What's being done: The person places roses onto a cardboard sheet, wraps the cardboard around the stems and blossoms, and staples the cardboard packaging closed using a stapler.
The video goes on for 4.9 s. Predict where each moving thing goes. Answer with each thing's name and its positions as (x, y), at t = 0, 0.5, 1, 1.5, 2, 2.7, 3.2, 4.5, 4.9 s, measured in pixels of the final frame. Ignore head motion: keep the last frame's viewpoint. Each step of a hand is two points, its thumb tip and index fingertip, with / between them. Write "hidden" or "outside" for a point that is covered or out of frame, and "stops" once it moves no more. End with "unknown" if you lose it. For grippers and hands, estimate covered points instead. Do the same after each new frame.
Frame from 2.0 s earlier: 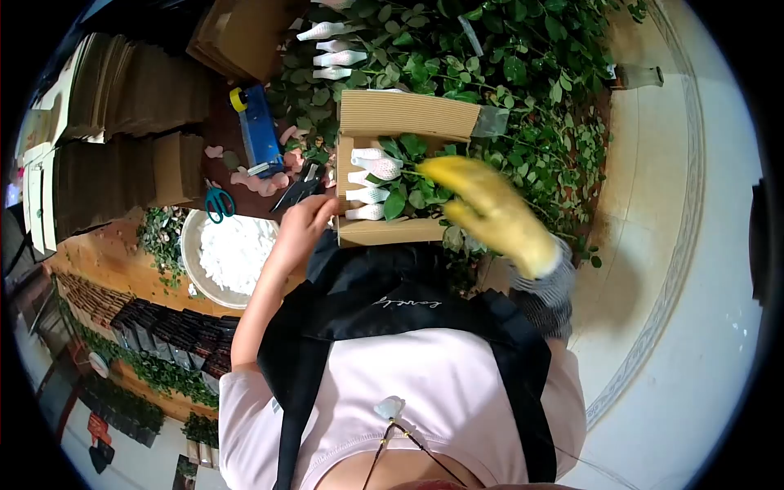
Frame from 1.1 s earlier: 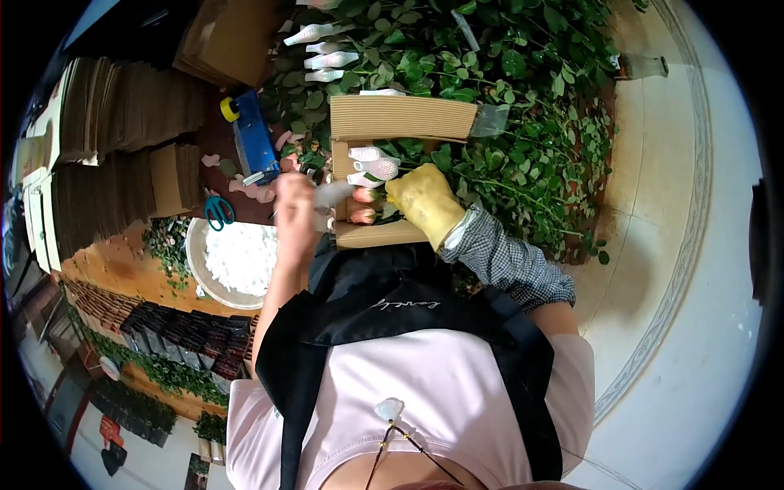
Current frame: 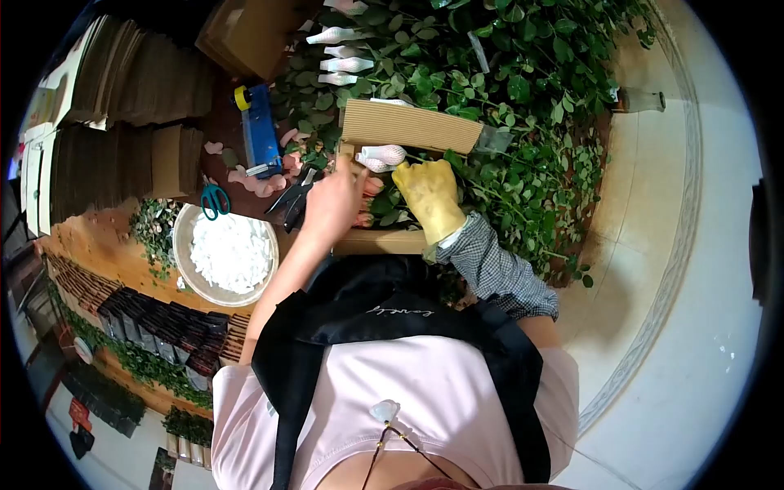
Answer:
pink rose: (364, 219) (364, 219) (364, 219) (364, 219) (364, 219) hidden hidden (397, 205) (402, 194)
pink rose: (365, 203) (365, 203) (365, 203) (365, 203) (365, 203) (365, 203) (375, 179) hidden (363, 205)
pink rose: (391, 156) (391, 156) (378, 157) (366, 160) stops
white mesh bud sleeve: (372, 164) (309, 172) hidden hidden hidden hidden hidden hidden hidden
white mesh bud sleeve: (385, 154) (385, 154) (252, 182) hidden hidden hidden hidden hidden hidden
left hand: (366, 176)/(349, 172) (278, 172)/(277, 171) (248, 189)/(241, 184) (314, 195)/(314, 194) (349, 190)/(350, 166) (362, 189)/(358, 170) (379, 188)/(367, 162) (404, 221)/(395, 186) (400, 231)/(404, 222)
right hand: (398, 176)/(408, 179) (402, 172)/(407, 179) (410, 162)/(413, 155) (398, 187)/(401, 169) (395, 189)/(391, 169) (391, 187)/(394, 175) (399, 194)/(393, 175) (419, 213)/(411, 184) (419, 213)/(416, 186)

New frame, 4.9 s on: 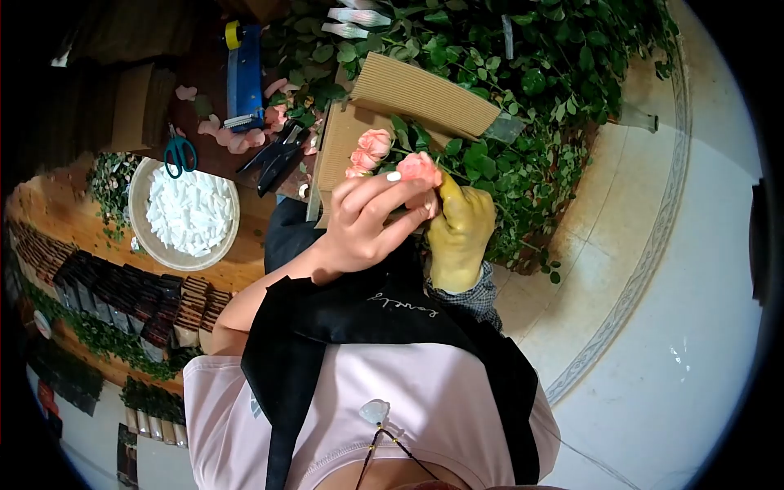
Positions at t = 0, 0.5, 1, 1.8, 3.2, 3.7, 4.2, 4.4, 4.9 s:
pink rose: (418, 171) (414, 204) (412, 204) (368, 187) hidden (351, 191) stops
pink rose: hidden hidden hidden hidden hidden (428, 29) (432, 31) (424, 78) (400, 121)
white mesh bud sleeve: hidden hidden hidden hidden (405, 22) (405, 22) (411, 25) (391, 69) (167, 191)
left hand: (412, 213)/(423, 205) (394, 178)/(399, 152) (414, 180)/(413, 169) (376, 195)/(384, 170) (427, 137)/(414, 125) (226, 270)/(217, 267) (272, 178)/(269, 171) (347, 131)/(333, 69) (210, 207)/(187, 186)
right hand: (430, 195)/(434, 166) (428, 211)/(420, 179) (429, 215)/(427, 184) (463, 195)/(468, 172) (440, 172)/(444, 162) (519, 120)/(528, 105) (574, 114)/(572, 103) (591, 187)/(595, 176) (552, 229)/(552, 216)

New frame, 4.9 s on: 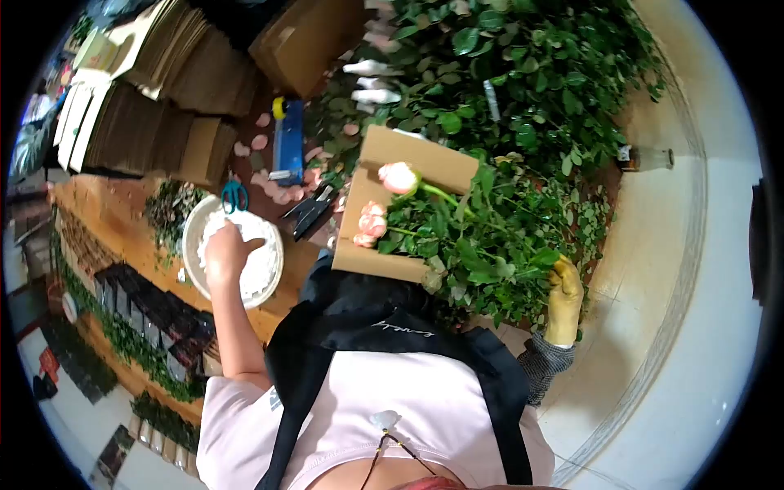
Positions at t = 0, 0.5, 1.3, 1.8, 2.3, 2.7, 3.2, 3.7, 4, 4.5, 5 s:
pink rose: (371, 227) hidden hidden hidden hidden hidden (367, 222) (365, 221) (361, 221) (356, 222) (349, 223)
pink rose: (374, 213) hidden hidden hidden hidden hidden hidden hidden hidden (365, 209) (353, 208)
pink rose: (399, 179) (393, 226) (386, 189) hidden hidden hidden (379, 179) stops
left hand: (251, 236)/(236, 216) (380, 239)/(364, 215) (383, 204)/(376, 192) (377, 205)/(369, 189) (372, 204)/(366, 183) (343, 212)/(346, 204) (345, 211)/(352, 204) (342, 213)/(349, 205) (356, 212)/(357, 197) (378, 241)/(370, 226) (210, 152)/(197, 154)
right hand: (556, 276)/(553, 261) (511, 279)/(499, 268) (526, 269)/(523, 258) (480, 240)/(486, 215) (391, 195)/(395, 175) (405, 230)/(402, 230) (386, 227)/(394, 217) (373, 245)/(390, 214) (383, 233)/(389, 216) (383, 197)/(390, 179) (398, 209)/(399, 177)

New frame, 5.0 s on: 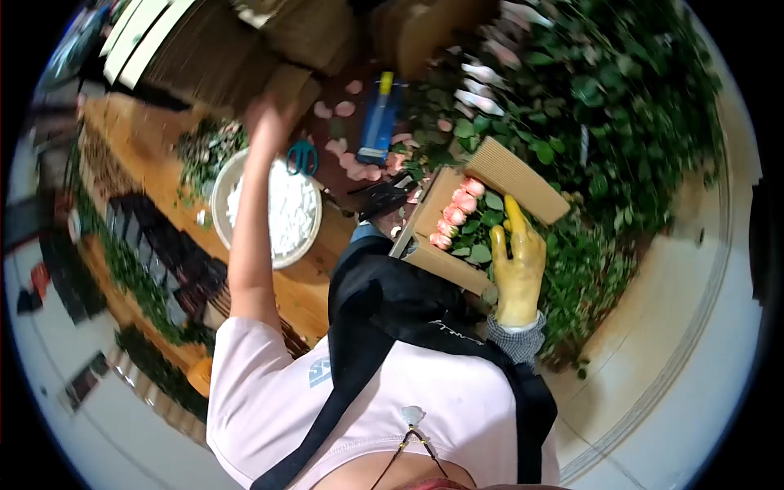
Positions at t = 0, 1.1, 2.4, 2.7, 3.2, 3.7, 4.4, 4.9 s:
corrugated cardboard wrapping sheet: (478, 208) (478, 208) (504, 237) (492, 215) (495, 225) (474, 224) stops
small cardboard insert: (288, 92) (464, 245) (468, 207) (465, 212) hidden hidden hidden hidden
left hand: (293, 104)/(276, 102) (424, 205)/(424, 192) (460, 223)/(484, 203) (459, 238)/(485, 205) (447, 244)/(483, 215) (455, 243)/(460, 186) (397, 341)/(390, 329) (350, 206)/(371, 196)
right hand: (497, 229)/(508, 200) (458, 253)/(470, 233) (509, 275)/(544, 241) (487, 270)/(492, 278) (517, 210)/(539, 176) (483, 237)/(490, 220) (477, 233)/(471, 211) (478, 232)/(472, 210)

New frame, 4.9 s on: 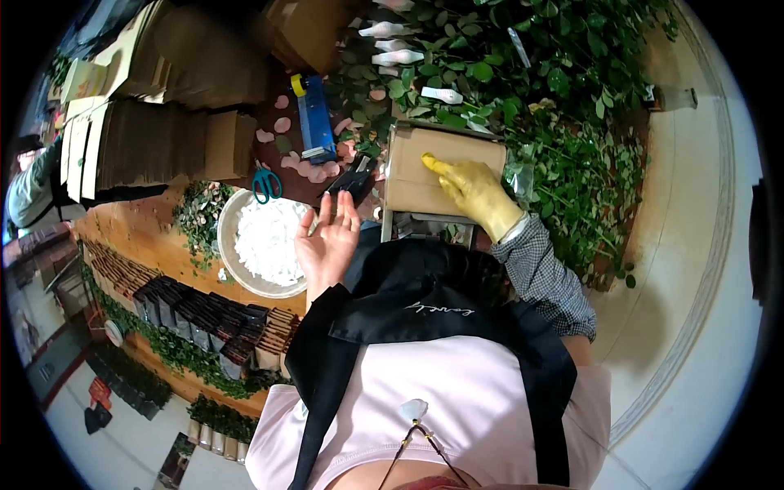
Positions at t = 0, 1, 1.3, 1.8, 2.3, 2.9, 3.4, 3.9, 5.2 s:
corrugated cardboard wrapping sheet: (443, 173) (442, 172) (442, 171) (443, 172) (445, 171) (431, 169) (422, 174) (424, 176) (450, 175)
black stapler: (350, 184) (350, 184) (350, 184) (356, 180) (347, 180) (378, 198) (368, 218) (363, 212) (376, 173)
left hand: (308, 209)/(326, 192) (226, 255)/(273, 178) (246, 267)/(288, 202) (357, 197)/(341, 170) (360, 205)/(344, 173) (370, 219)/(365, 188) (336, 218)/(352, 192) (337, 204)/(347, 183) (384, 212)/(352, 164)
right hand: (445, 180)/(427, 161) (444, 181)/(427, 160) (445, 181)/(428, 160) (443, 179)/(426, 161) (446, 182)/(429, 163) (443, 180)/(422, 159) (439, 181)/(425, 159) (462, 143)/(477, 113) (425, 218)/(418, 192)

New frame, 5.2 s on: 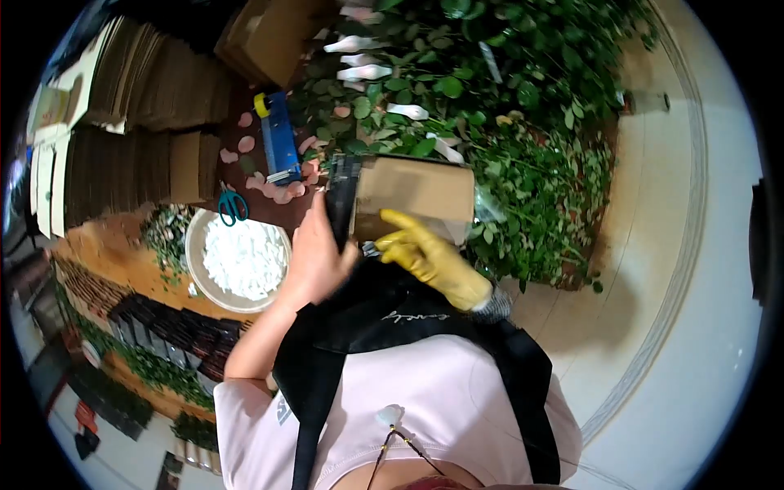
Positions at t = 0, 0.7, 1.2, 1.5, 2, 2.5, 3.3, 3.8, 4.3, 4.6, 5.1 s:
black stapler: (342, 200) (489, 238) (484, 235) (491, 240) (489, 240) (477, 242) (494, 256) (550, 253) (305, 233) (282, 201) (274, 206)
left hand: (352, 239)/(318, 192) (292, 227)/(312, 206) (237, 236)/(284, 172) (234, 267)/(285, 218) (427, 231)/(445, 188) (420, 225)/(425, 206) (438, 226)/(451, 211) (542, 189)/(538, 151) (315, 255)/(290, 225) (284, 217)/(266, 191) (233, 225)/(264, 219)
right hand: (393, 247)/(385, 218) (465, 258)/(458, 243) (460, 254)/(453, 243) (471, 257)/(468, 262) (488, 262)/(496, 257) (482, 262)/(495, 255) (487, 277)/(483, 263) (541, 273)/(522, 242) (330, 262)/(311, 234) (262, 135)/(260, 144) (309, 199)/(307, 204)

